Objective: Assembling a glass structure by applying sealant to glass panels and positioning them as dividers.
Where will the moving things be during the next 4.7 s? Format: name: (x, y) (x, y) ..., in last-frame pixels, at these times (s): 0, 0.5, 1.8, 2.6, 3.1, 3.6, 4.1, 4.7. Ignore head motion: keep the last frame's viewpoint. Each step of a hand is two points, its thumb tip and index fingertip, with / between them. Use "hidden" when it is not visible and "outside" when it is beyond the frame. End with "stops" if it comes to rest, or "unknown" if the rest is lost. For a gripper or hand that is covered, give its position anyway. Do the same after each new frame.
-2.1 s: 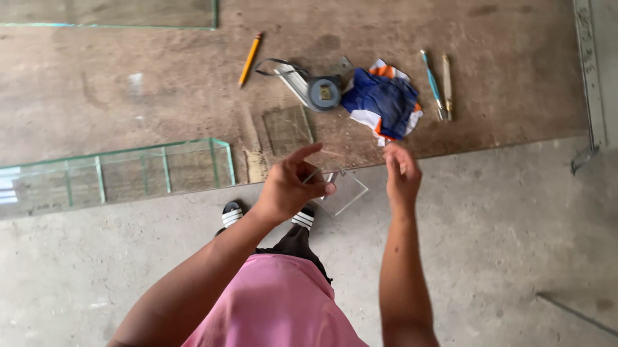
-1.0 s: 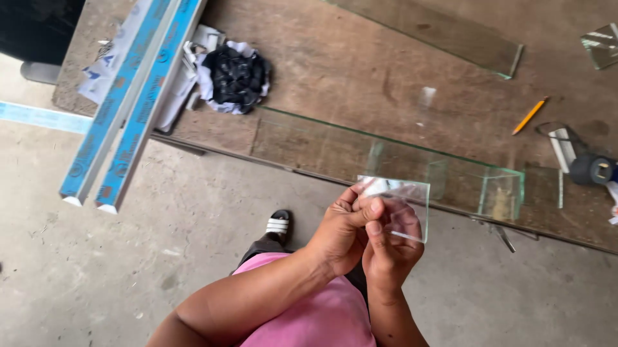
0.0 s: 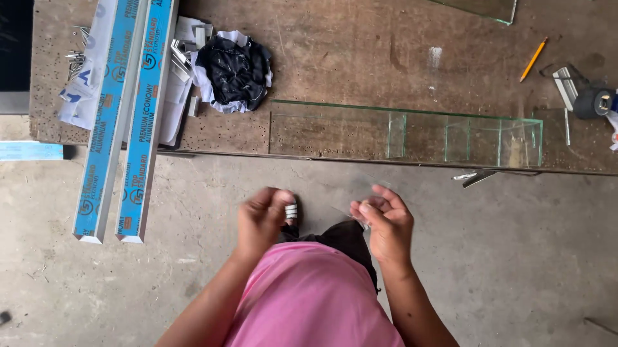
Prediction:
small square glass pane: (355, 200) (356, 179) (325, 185) (330, 189) (335, 184) (330, 173) (329, 160) (320, 165)
left hand: (294, 195)/(293, 201) (355, 191)/(356, 182) (259, 167)/(295, 158) (273, 186)/(298, 164) (223, 168)/(253, 163) (174, 163)/(206, 146) (270, 201)/(270, 160) (308, 181)/(293, 136)
right hand: (363, 206)/(375, 188) (358, 192)/(365, 171) (334, 192)/(335, 164) (340, 197)/(338, 168) (344, 191)/(342, 166) (339, 181)/(343, 161) (332, 173)/(347, 150) (325, 173)/(342, 147)

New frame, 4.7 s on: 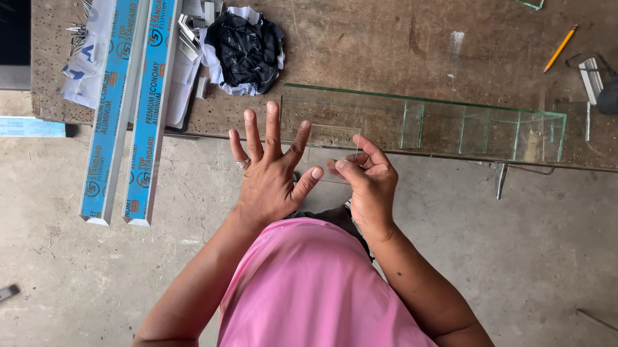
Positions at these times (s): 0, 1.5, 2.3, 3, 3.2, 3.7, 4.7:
small square glass pane: (334, 154) (346, 143) (387, 170) (329, 169) (333, 165) (339, 170) (348, 129)
left hand: (323, 172)/(310, 124) (219, 167)/(219, 161) (190, 147)/(221, 128) (331, 179)/(330, 156) (330, 180)/(330, 156) (336, 166)/(341, 150) (345, 142)/(342, 110)
right hand: (340, 163)/(358, 136) (351, 151)/(370, 130) (389, 176)/(360, 140) (336, 179)/(347, 159) (335, 177)/(346, 155) (357, 169)/(352, 154) (355, 136)/(357, 125)

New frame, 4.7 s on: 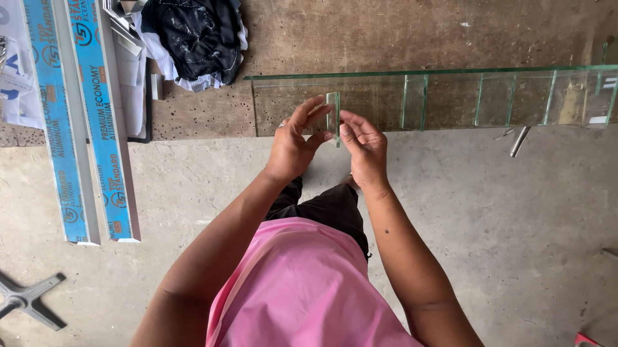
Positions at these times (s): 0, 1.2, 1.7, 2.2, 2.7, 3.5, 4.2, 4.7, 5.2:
small square glass pane: (333, 118) (332, 111) (332, 110) (331, 109) stops
left hand: (332, 134)/(323, 96) (330, 126)/(321, 89) (330, 126)/(321, 89) (328, 124)/(320, 88) (329, 124)/(320, 88) (328, 124)/(319, 85) (323, 121)/(317, 99) (329, 120)/(324, 99) (330, 119)/(323, 97)
right hand: (342, 126)/(344, 111) (338, 120)/(341, 105) (338, 119)/(342, 103) (336, 117)/(341, 102) (337, 116)/(341, 101) (337, 116)/(340, 100) (343, 114)/(345, 99) (338, 112)/(341, 98) (336, 112)/(340, 98)

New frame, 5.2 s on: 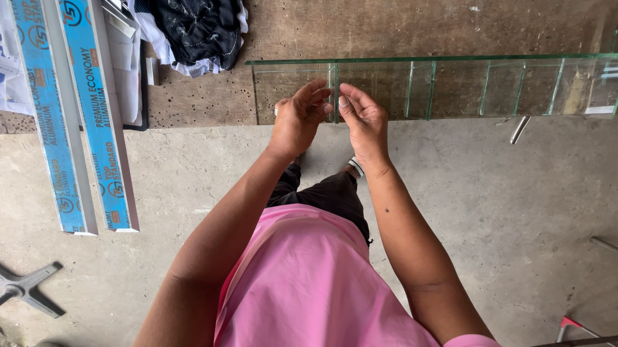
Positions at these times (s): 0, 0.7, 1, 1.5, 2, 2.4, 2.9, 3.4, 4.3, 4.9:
left hand: (333, 106)/(326, 83) (328, 105)/(323, 87) (337, 108)/(333, 86) (335, 108)/(331, 86) (336, 107)/(332, 85) (303, 102)/(304, 88) (312, 114)/(315, 102) (328, 112)/(327, 95) stops
right hand: (339, 99)/(343, 84) (343, 99)/(347, 84) (339, 103)/(344, 87) (338, 102)/(342, 87) (340, 101)/(344, 86) (348, 116)/(354, 98) (342, 122)/(342, 108) (342, 107)/(349, 88) stops

